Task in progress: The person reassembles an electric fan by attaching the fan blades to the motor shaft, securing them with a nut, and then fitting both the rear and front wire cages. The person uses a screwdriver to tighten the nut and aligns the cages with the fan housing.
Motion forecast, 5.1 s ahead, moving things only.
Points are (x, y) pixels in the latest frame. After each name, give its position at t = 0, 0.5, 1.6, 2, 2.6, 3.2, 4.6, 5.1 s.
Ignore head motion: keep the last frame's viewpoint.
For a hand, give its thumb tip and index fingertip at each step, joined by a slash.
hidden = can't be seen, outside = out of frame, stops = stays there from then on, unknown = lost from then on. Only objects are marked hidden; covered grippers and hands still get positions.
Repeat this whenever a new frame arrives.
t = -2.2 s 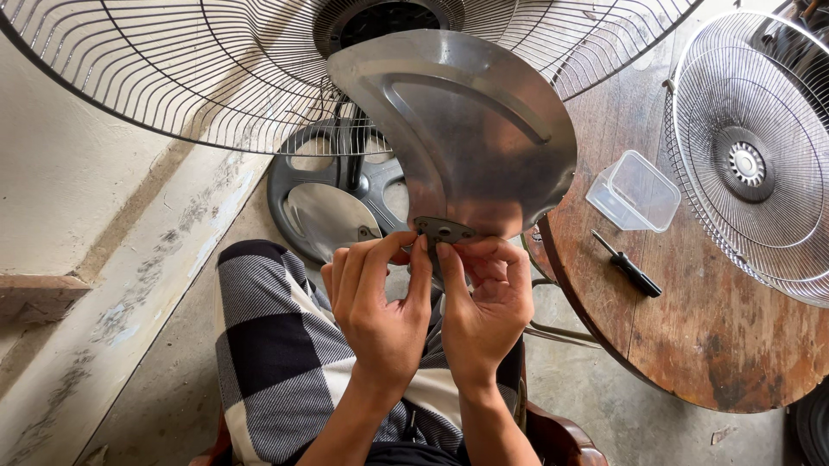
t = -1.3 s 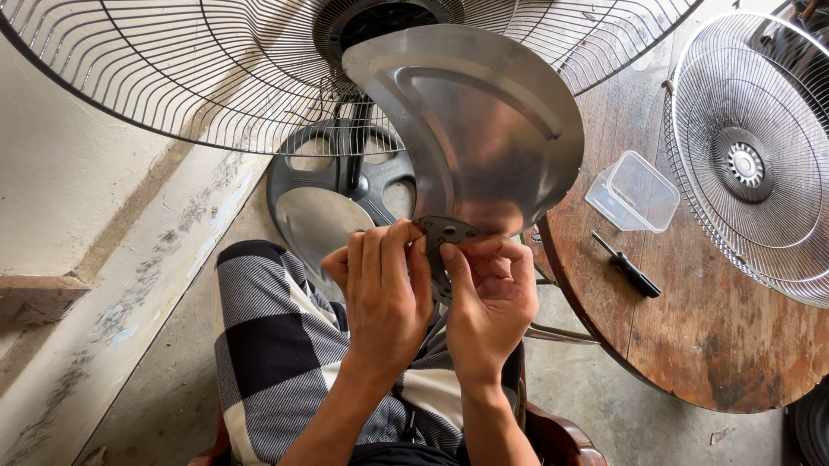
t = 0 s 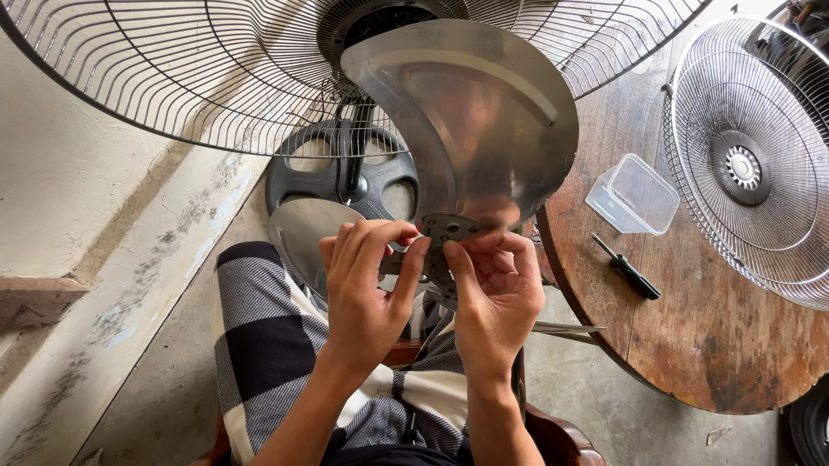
left hand: (427, 246)/(414, 233) (418, 241)/(410, 232) (387, 229)/(382, 240) (384, 242)/(386, 254) (381, 250)/(387, 262) (365, 264)/(379, 263) (423, 284)/(423, 239) (427, 288)/(419, 243)
right hand: (452, 249)/(475, 239) (447, 250)/(467, 242) (460, 239)/(476, 215) (470, 262)/(494, 267) (454, 274)/(442, 266) (446, 270)/(439, 271) (449, 268)/(447, 258) (446, 270)/(444, 261)

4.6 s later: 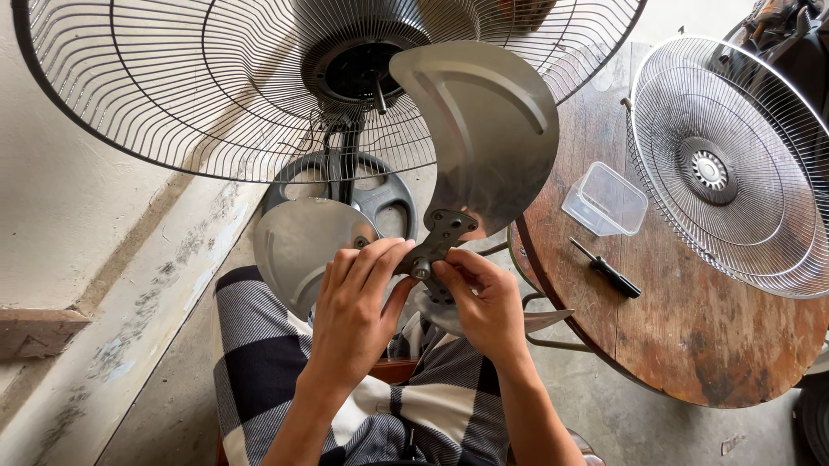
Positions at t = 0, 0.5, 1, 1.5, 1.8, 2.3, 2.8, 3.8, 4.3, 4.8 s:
three-blade metal fan propeller: (420, 263) (419, 265) (414, 270) (401, 292) (398, 296) (397, 291) (390, 285) (442, 294) (449, 255) (422, 232)
left hand: (413, 284)/(409, 242) (417, 288)/(406, 246) (371, 283)/(381, 260) (360, 288)/(359, 280) (354, 292)/(360, 281) (343, 296)/(355, 282) (339, 294)/(347, 281) (385, 344)/(363, 350) (430, 293)/(422, 266) (407, 249)/(404, 230)
right hand: (437, 269)/(435, 261) (434, 272)/(432, 263) (433, 286)/(428, 272) (429, 310)/(416, 285) (418, 321)/(405, 292) (419, 304)/(420, 289) (433, 297)/(414, 306) (451, 317)/(441, 304) (456, 281)/(447, 265) (434, 243)/(428, 238)

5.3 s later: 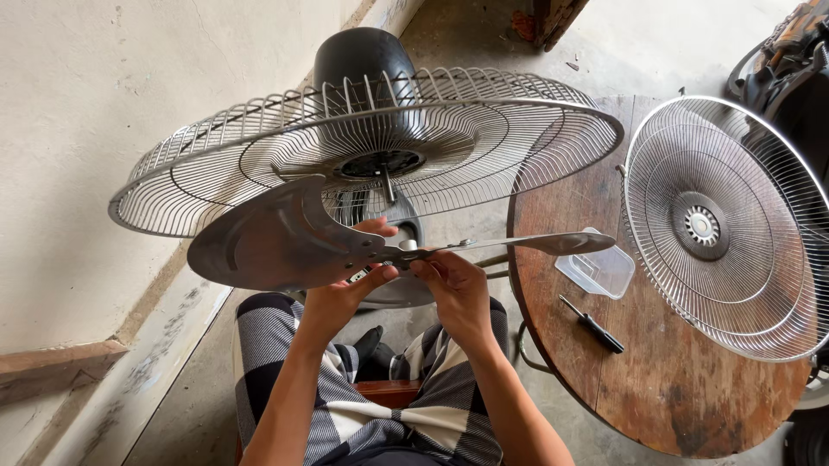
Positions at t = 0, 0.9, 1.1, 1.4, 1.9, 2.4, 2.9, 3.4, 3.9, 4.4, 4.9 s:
three-blade metal fan propeller: (407, 256) (402, 219) (401, 217) (401, 214) (400, 210) (394, 199) stops
left hand: (394, 272)/(391, 240) (391, 231)/(391, 214) (394, 230)/(390, 211) (395, 225)/(389, 192) (393, 218)/(389, 187) (386, 211)/(383, 181) (384, 209)/(380, 183) (372, 220)/(370, 214) (366, 239)/(356, 232) (378, 240)/(368, 220) (378, 238)/(368, 218)
right hand: (418, 266)/(413, 256) (410, 227)/(405, 222) (411, 226)/(406, 220) (410, 222)/(405, 219) (408, 213)/(401, 210) (404, 209)/(399, 204) (405, 211)/(405, 201) (426, 220)/(418, 186) (415, 237)/(428, 193) (407, 246)/(416, 205) (425, 231)/(421, 201)

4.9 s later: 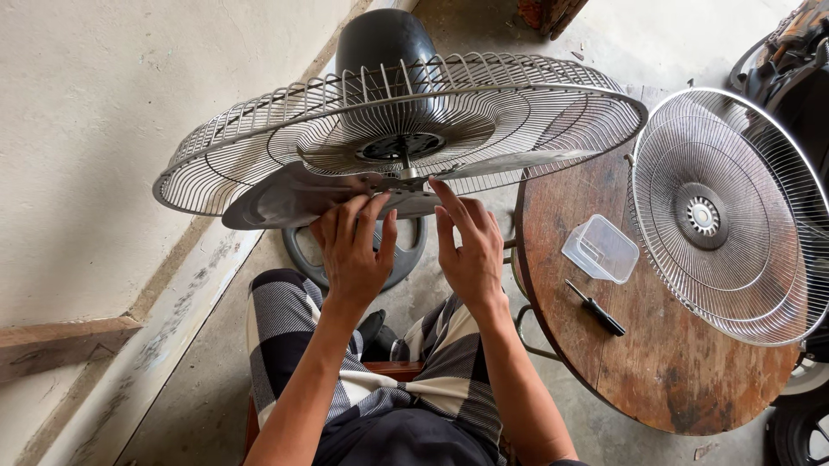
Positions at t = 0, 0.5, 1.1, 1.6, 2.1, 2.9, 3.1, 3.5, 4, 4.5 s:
left hand: (393, 218)/(384, 199) (398, 215)/(386, 197) (397, 202)/(387, 193) (397, 194)/(390, 190) (392, 241)/(382, 232) (398, 232)/(382, 203) (398, 223)/(378, 192) (400, 202)/(390, 180) (390, 191)/(398, 175) (389, 201)/(388, 185)
right hand: (440, 212)/(438, 182) (437, 207)/(433, 177) (434, 207)/(434, 177) (433, 208)/(437, 177) (432, 216)/(442, 181) (417, 229)/(429, 187) (419, 229)/(427, 191) (427, 198)/(437, 175) (425, 186)/(426, 179) (431, 193)/(432, 182)

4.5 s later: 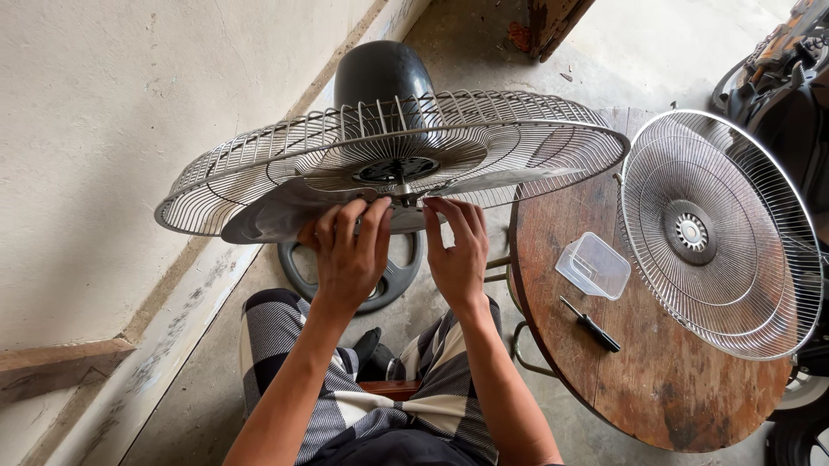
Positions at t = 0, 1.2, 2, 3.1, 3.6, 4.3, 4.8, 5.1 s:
left hand: (387, 218)/(386, 203) (384, 256)/(376, 244) (386, 251)/(377, 236) (393, 251)/(380, 223) (391, 253)/(379, 222) (391, 244)/(375, 213) stops
right hand: (428, 211)/(428, 199) (403, 247)/(421, 202) (396, 258)/(401, 214) (400, 258)/(424, 207) (412, 254)/(415, 211) (419, 222)/(425, 200) (421, 210)/(419, 202) (417, 214)/(421, 201)

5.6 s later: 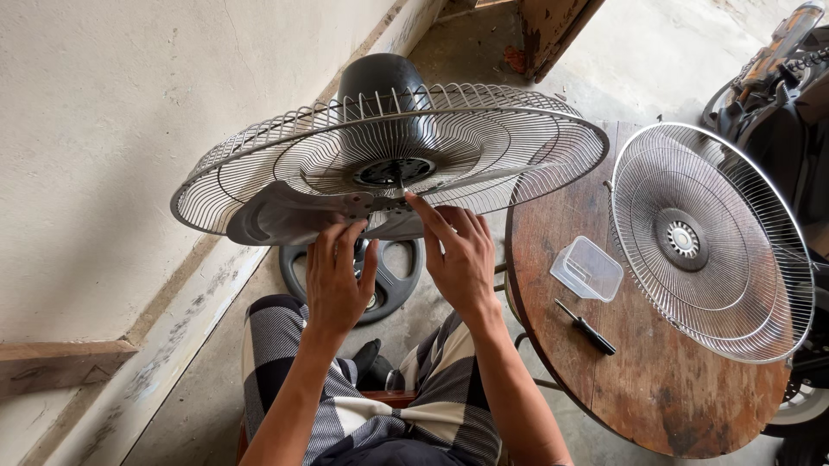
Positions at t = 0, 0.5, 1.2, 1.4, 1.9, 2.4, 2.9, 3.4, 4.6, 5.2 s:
black fan head with rear wire cage: (392, 164) (392, 164) (392, 164) (398, 169) (396, 160) (400, 154) (403, 153) (400, 155) (402, 173) (399, 187)
left hand: (376, 246)/(362, 225) (362, 255)/(350, 236) (258, 188)/(249, 143) (248, 183)/(254, 147) (214, 128)/(231, 119) (216, 74)/(240, 102) (226, 44)/(248, 89) (214, 61)/(242, 95) (230, 152)/(208, 126) (289, 244)/(194, 211)
right hand: (426, 221)/(412, 194) (452, 229)/(452, 210) (590, 142)/(590, 115) (593, 142)/(567, 122) (596, 122)/(549, 115) (600, 91)/(550, 96) (597, 74)/(548, 90) (595, 84)/(548, 92) (603, 134)/(577, 120) (520, 199)/(575, 170)

